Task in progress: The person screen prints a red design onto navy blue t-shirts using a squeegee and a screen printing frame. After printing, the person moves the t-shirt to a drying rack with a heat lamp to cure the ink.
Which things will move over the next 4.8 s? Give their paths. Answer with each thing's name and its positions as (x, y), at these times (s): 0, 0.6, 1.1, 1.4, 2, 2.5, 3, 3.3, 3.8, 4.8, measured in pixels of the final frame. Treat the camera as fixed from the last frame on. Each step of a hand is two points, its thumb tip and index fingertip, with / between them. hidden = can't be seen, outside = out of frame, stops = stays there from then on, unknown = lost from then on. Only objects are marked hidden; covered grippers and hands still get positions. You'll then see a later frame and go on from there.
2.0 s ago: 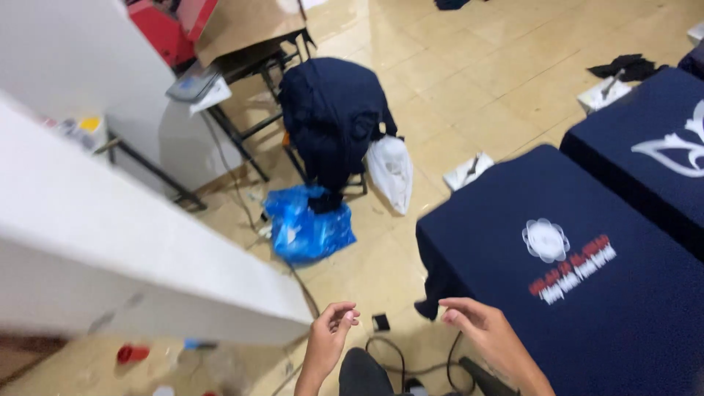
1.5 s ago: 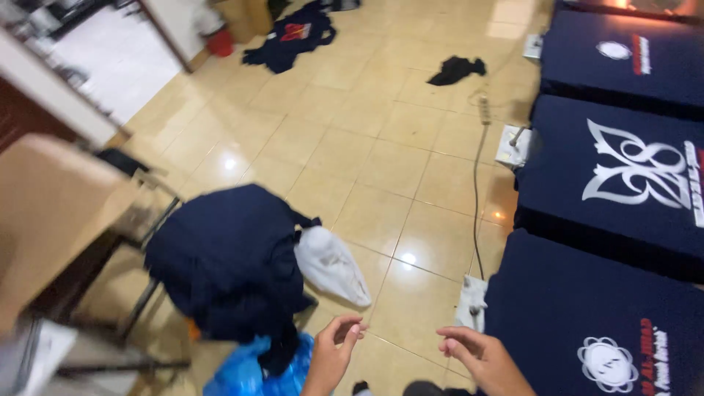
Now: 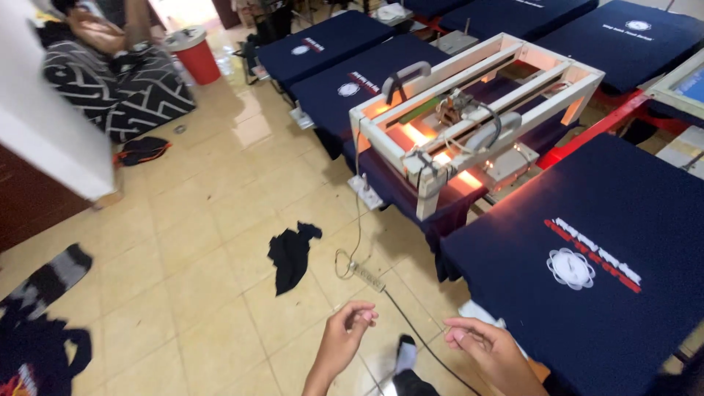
white metal heat lamp frame: (473, 121) (465, 133) (466, 148) (453, 139) (495, 210) (620, 251) (623, 233) (624, 231) (616, 240) (673, 200)
left hand: (370, 313)/(375, 309) (383, 85)/(388, 73) (402, 87)/(407, 92) (374, 76)/(382, 81) (409, 122)/(421, 127) (519, 168)/(522, 165) (537, 164)/(544, 165) (538, 165)/(543, 161) (546, 164)/(554, 160) outside
right hand: (458, 335)/(446, 325) (484, 137)/(523, 129) (491, 132)/(514, 128) (477, 136)/(503, 128) (571, 223)/(600, 216) outside outside (596, 244)/(629, 239) (588, 256)/(619, 253) unknown

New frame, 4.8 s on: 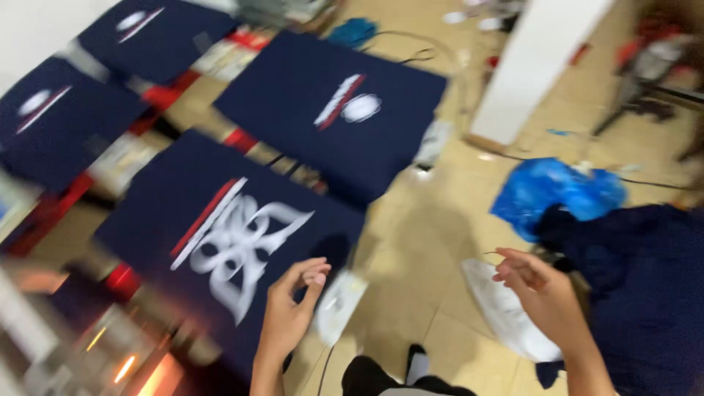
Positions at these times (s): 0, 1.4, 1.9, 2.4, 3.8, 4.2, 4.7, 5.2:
left hand: (321, 275)/(325, 262) outside outside outside (33, 22)/(35, 27) outside outside outside
right hand: (503, 273)/(498, 254) outside outside outside (20, 17)/(23, 28) outside outside outside

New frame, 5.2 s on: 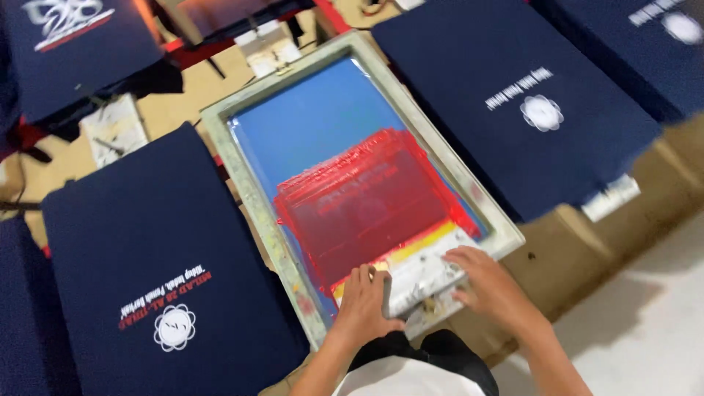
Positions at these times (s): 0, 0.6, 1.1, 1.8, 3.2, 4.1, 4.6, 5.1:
metal squeegee with yellow blade: (416, 270) (363, 191) (345, 172) (378, 216) (367, 196) (374, 200) (376, 217) (401, 250)
left hand: (402, 325)/(387, 279) (329, 220)/(330, 211) (311, 193)/(312, 181) (346, 244)/(349, 225) (339, 221)/(337, 212) (341, 227)/(346, 215) (348, 230)/(345, 219) (369, 265)/(369, 245)
right hand: (454, 295)/(442, 260) (404, 182)/(399, 177) (384, 155)/(378, 152) (418, 203)/(403, 195) (408, 186)/(401, 179) (418, 187)/(405, 181) (400, 191)/(396, 190) (453, 231)/(414, 218)

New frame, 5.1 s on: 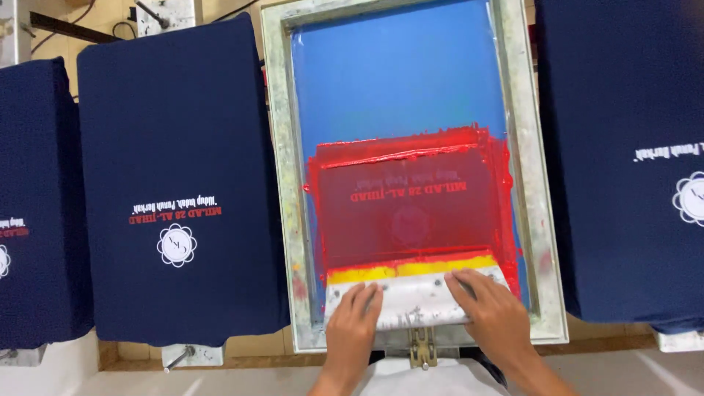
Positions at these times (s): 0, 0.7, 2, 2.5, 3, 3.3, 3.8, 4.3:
screen printing frame with blue mesh and red ink: (407, 160) (407, 160) (407, 160) (407, 160) (409, 175) (409, 174) (414, 176) (415, 169)
metal squeegee with yellow blade: (416, 295) (423, 324) (413, 233) (423, 328) stops
left hand: (371, 305)/(380, 286) (379, 325)/(389, 311) (361, 265)/(373, 242) (384, 372)/(393, 339) (295, 293)/(297, 308) (280, 291)/(299, 306) (280, 288)/(296, 298) (274, 292)/(291, 300)
right hand: (486, 309)/(448, 276) (484, 326)/(458, 305) (478, 251)/(453, 232) (475, 369)/(460, 325) (562, 292)/(557, 274) (571, 289)/(570, 269) (562, 281)/(563, 269) (562, 271)/(566, 258)

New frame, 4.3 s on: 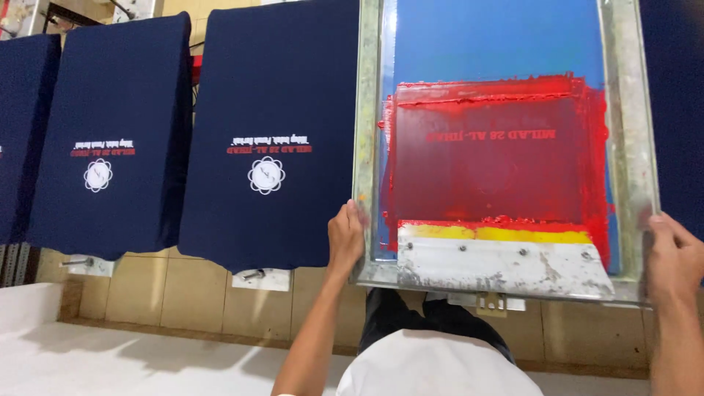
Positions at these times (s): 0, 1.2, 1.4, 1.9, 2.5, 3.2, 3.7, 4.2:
screen printing frame with blue mesh and red ink: (497, 110) (502, 120) (493, 119) (495, 116) (497, 114) outside stops
left hand: (350, 201)/(361, 219) (357, 203)/(370, 225) (357, 202)/(367, 226) (355, 200)/(360, 224) (360, 208)/(357, 204) (167, 280)/(176, 272) (39, 291)/(59, 283) outside
right hand: (655, 219)/(658, 210) (673, 220)/(667, 209) (676, 217)/(665, 202) (676, 217)/(666, 204) (636, 212)/(674, 189) (252, 238)/(243, 231) (96, 229)/(99, 226) outside

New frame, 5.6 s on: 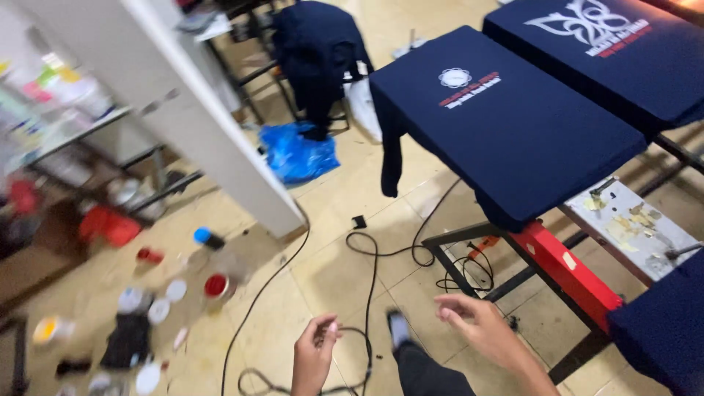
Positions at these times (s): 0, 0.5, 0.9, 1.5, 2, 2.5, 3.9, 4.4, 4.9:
left hand: (334, 325)/(337, 316) (329, 137)/(333, 137) (333, 49)/(338, 53) outside outside outside outside outside outside
right hand: (441, 311)/(429, 300) (382, 120)/(378, 118) (377, 52)/(379, 53) (446, 0)/(449, 3) outside outside outside unknown

